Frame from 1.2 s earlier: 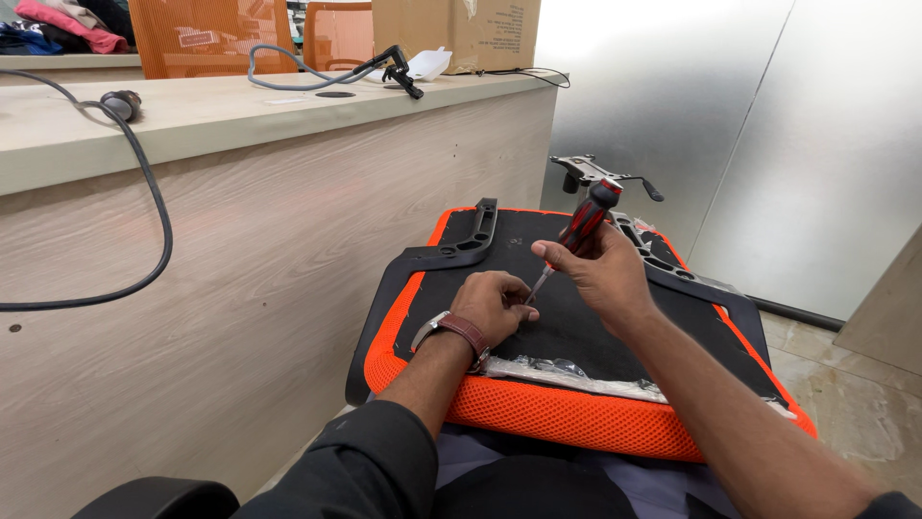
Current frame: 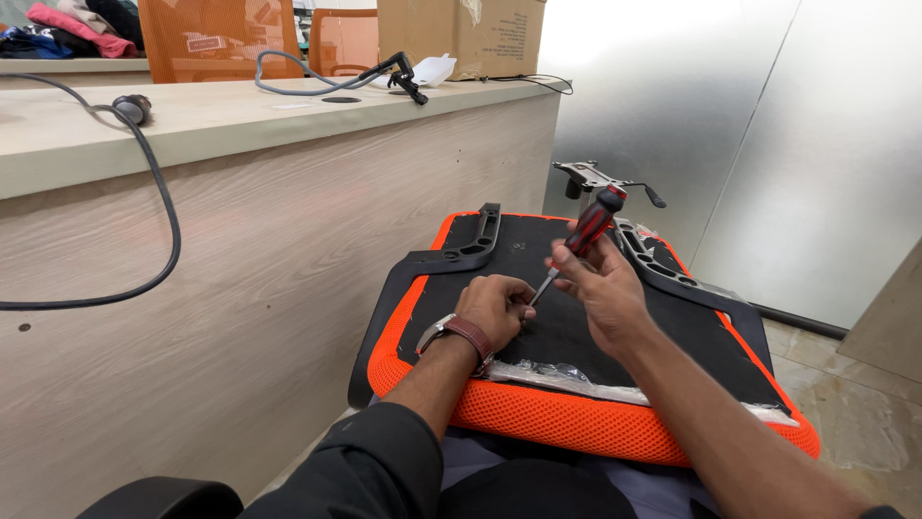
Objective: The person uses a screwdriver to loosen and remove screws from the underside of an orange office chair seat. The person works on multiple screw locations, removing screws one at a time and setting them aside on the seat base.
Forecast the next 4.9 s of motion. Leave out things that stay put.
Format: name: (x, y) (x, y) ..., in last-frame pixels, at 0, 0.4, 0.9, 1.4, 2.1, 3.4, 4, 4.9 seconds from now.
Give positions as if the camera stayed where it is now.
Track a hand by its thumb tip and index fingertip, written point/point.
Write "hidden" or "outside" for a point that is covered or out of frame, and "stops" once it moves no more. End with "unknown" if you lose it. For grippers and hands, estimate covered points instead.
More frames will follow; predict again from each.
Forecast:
right hand: (560, 252)/(568, 231) (545, 263)/(555, 248) (545, 262)/(560, 255) (536, 265)/(556, 259) (559, 259)/(564, 237) (534, 264)/(554, 260) (543, 258)/(552, 248) (534, 262)/(556, 266)

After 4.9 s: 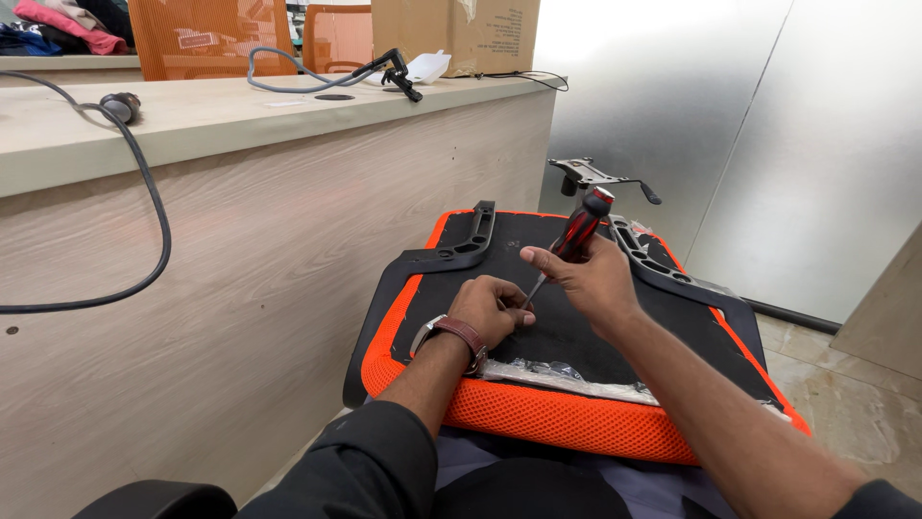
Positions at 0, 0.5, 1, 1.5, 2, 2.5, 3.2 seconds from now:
red and black screwdriver: (571, 242) (556, 240) (555, 238) (577, 247) (545, 235) (542, 239) (547, 280)
right hand: (529, 258)/(551, 263) (526, 268)/(543, 257) (538, 259)/(538, 238) (546, 262)/(556, 260) (534, 261)/(532, 232) (528, 264)/(527, 241) (563, 296)/(571, 277)

